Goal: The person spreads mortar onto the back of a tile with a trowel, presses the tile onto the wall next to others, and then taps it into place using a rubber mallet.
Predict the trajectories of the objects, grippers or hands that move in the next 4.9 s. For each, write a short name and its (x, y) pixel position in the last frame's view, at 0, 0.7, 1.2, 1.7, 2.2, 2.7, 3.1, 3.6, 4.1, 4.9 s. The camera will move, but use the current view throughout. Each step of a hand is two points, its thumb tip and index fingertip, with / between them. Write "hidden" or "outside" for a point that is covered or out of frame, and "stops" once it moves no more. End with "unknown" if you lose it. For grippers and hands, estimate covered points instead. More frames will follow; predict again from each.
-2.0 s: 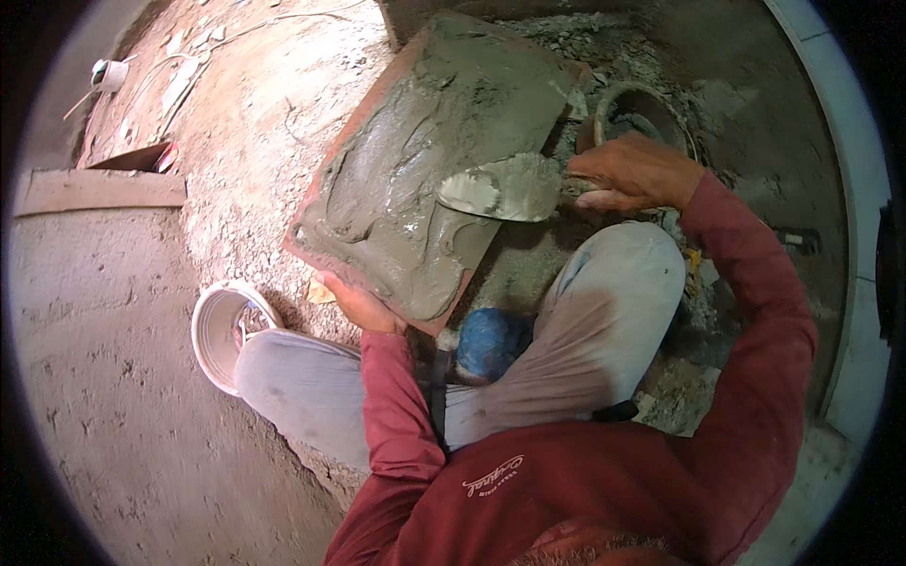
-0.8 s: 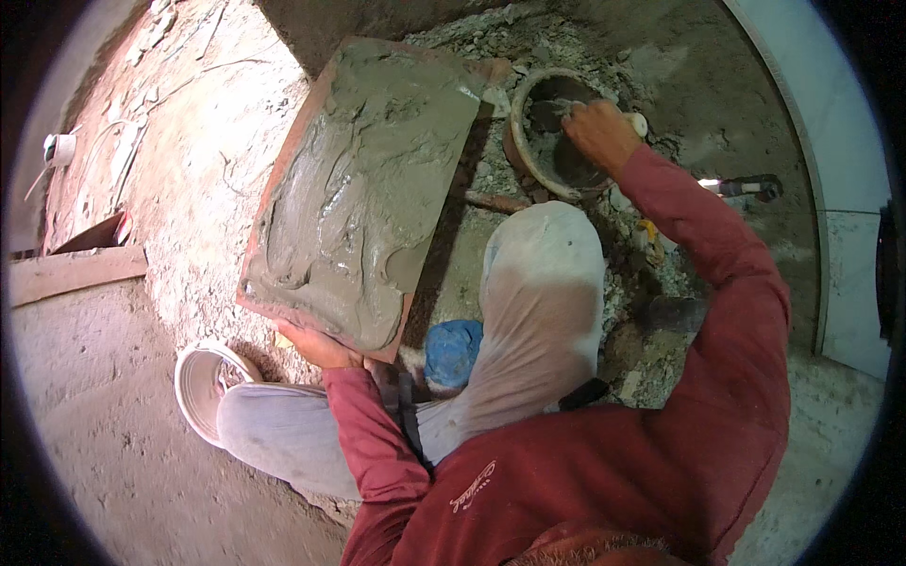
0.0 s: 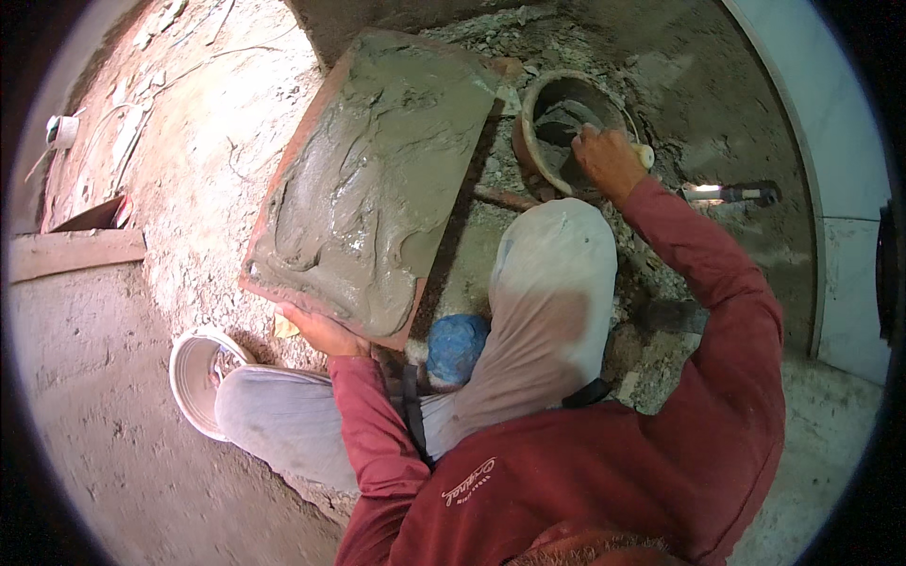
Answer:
large white ceramic tile: (375, 181) (374, 191) (369, 190) (366, 193) (363, 194) (353, 203) (352, 211) (349, 215) (366, 187) (371, 181)
mason's trowel: (580, 134) (610, 132) (382, 71) (382, 162) (408, 115) (336, 213) (345, 231) (369, 253) (353, 201) (446, 60)
left hand: (281, 307)/(299, 273) (278, 315)/(286, 289) (286, 305)/(296, 280) (289, 306)/(300, 280) (288, 309)/(297, 278) (289, 304)/(299, 265) (284, 312)/(295, 270) (280, 320)/(293, 275) (282, 312)/(294, 273) (283, 302)/(301, 264)
right hand: (594, 153)/(590, 143) (636, 146)/(637, 142) (454, 104)/(443, 79) (401, 153)/(428, 167) (444, 114)/(458, 101) (356, 200)/(393, 199) (362, 197)/(367, 166) (396, 212)/(405, 186) (412, 182)/(404, 171) (472, 59)/(481, 42)

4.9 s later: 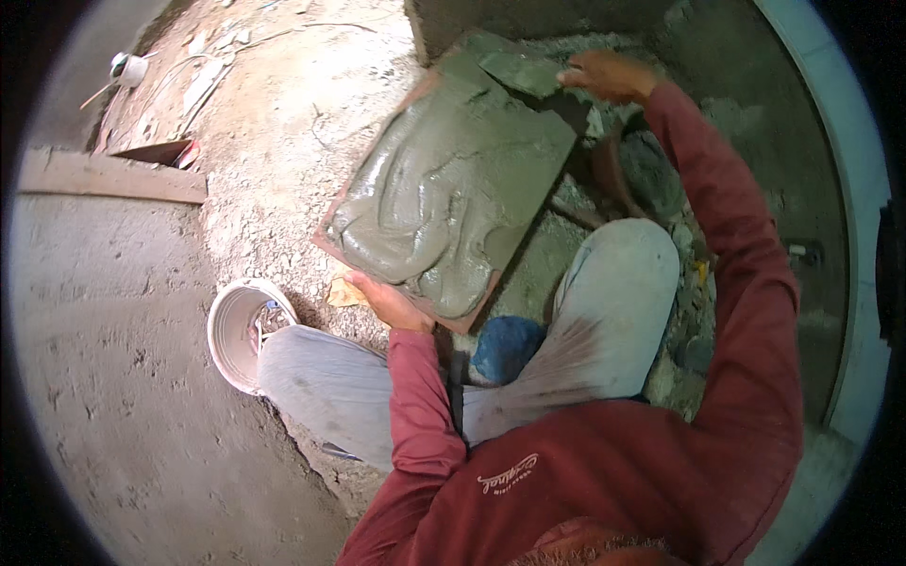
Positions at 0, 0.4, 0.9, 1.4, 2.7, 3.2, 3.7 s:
large white ceramic tile: (450, 177) (442, 193) (439, 188) hidden (435, 202) (436, 193) (442, 180)
mason's trowel: (535, 75) (548, 140) (603, 212) (511, 186) (378, 119) (411, 114) (503, 76)
right hand: (560, 78)/(568, 63) (588, 162)/(596, 165) (645, 247)/(646, 229) (539, 232)/(550, 208) (444, 107)/(421, 90) (485, 128)/(482, 108) (536, 87)/(555, 86)

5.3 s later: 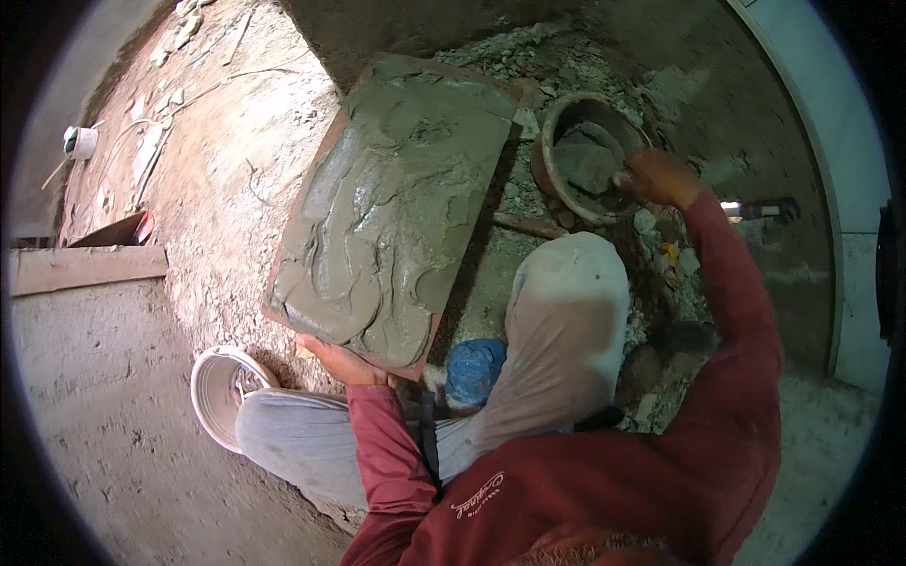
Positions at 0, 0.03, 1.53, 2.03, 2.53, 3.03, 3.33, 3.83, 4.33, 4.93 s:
mason's trowel: (597, 170) (590, 164) (861, 170) (861, 170) (861, 170) (861, 170) hidden hidden hidden hidden
right hand: (620, 177)/(635, 168) (606, 157)/(621, 146) unknown

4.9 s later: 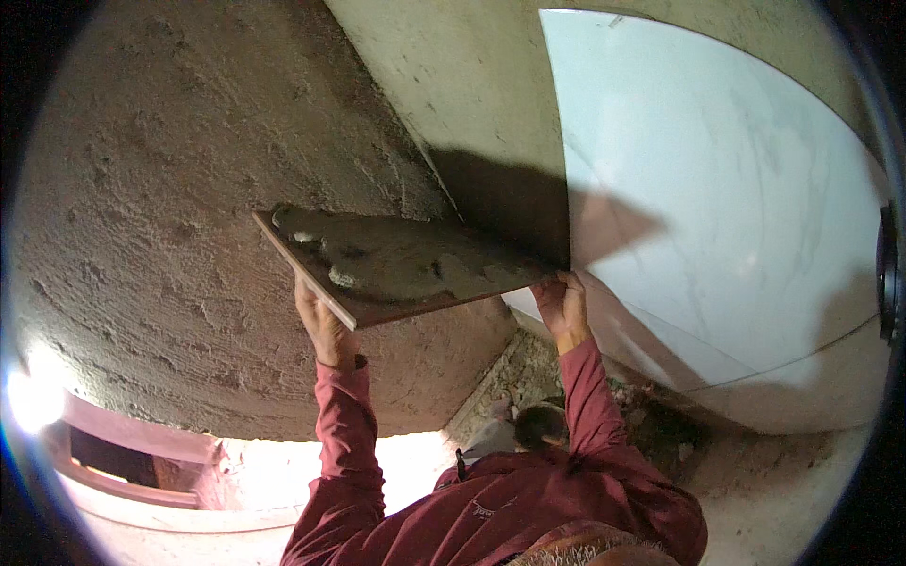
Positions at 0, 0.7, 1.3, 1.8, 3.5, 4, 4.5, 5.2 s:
large white ceramic tile: (403, 262) (431, 161) (463, 137) (475, 143) (532, 166) (542, 177) (474, 161) (481, 123)
left hand: (316, 289)/(308, 248) (420, 160)/(324, 134) (481, 137)/(378, 100) (533, 182)/(445, 116) (503, 228)/(491, 240) (512, 231)/(495, 243) (517, 233)/(495, 235) (520, 238)/(494, 243)
right hand: (559, 269)/(552, 257) (561, 252)/(541, 248) (551, 254)/(540, 248) (540, 251)/(534, 240) unknown

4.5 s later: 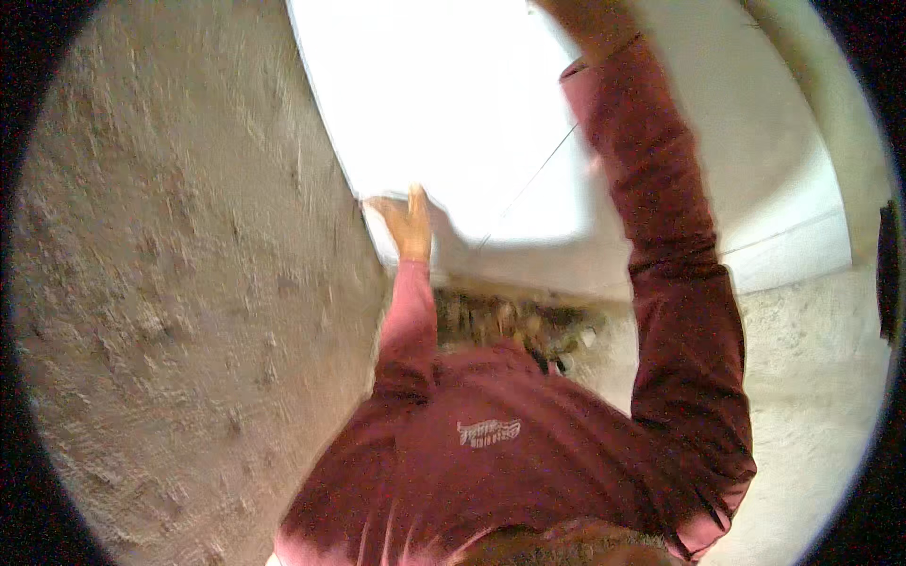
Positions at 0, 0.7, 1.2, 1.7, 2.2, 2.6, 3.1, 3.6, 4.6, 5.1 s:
large white ceramic tile: (432, 99) (440, 44) (453, 113) (454, 89) (432, 162) stops
left hand: (418, 182)/(375, 189) (415, 187)/(371, 198) (423, 197)/(374, 210) (409, 199)/(366, 200) (417, 410)/(409, 404) (500, 497)/(492, 503) (507, 487)/(498, 489) (448, 493)/(439, 490) outside (466, 441)/(455, 436)
right hand: outside (272, 108)/(222, 71) (334, 157)/(305, 116) (381, 162)/(349, 141) (366, 295)/(373, 283) (365, 295)/(370, 281) (361, 270)/(367, 257) (506, 384)/(513, 373) (591, 372)/(589, 364) (575, 378)/(579, 378)

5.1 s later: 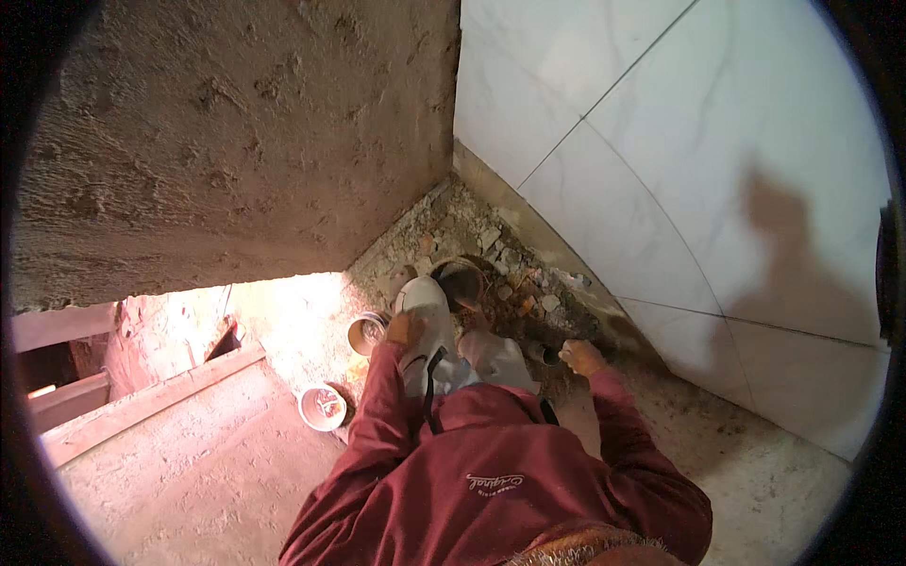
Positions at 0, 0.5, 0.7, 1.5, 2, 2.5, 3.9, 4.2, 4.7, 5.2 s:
rubber mallet: hidden (401, 358) (401, 358) (399, 357) (517, 201) (486, 59) (463, 28) (481, 24) (547, 77) (512, 99)
left hand: (418, 323)/(414, 312) (422, 408)/(407, 393) (410, 414)/(394, 392) (400, 418)/(390, 409) (451, 222)/(448, 206) (539, 73)/(508, 60) (537, 79)/(511, 56) (532, 70)/(505, 57) (568, 104)/(512, 60) (557, 108)/(502, 59)
right hand: (556, 350)/(558, 354) (498, 369)/(496, 367) (471, 356)/(471, 351) (417, 358)/(421, 354) (547, 244)/(558, 224) (541, 117)/(554, 98) (525, 84)/(546, 73) (544, 82)/(570, 76) (614, 163)/(641, 152) (556, 157)/(592, 153)

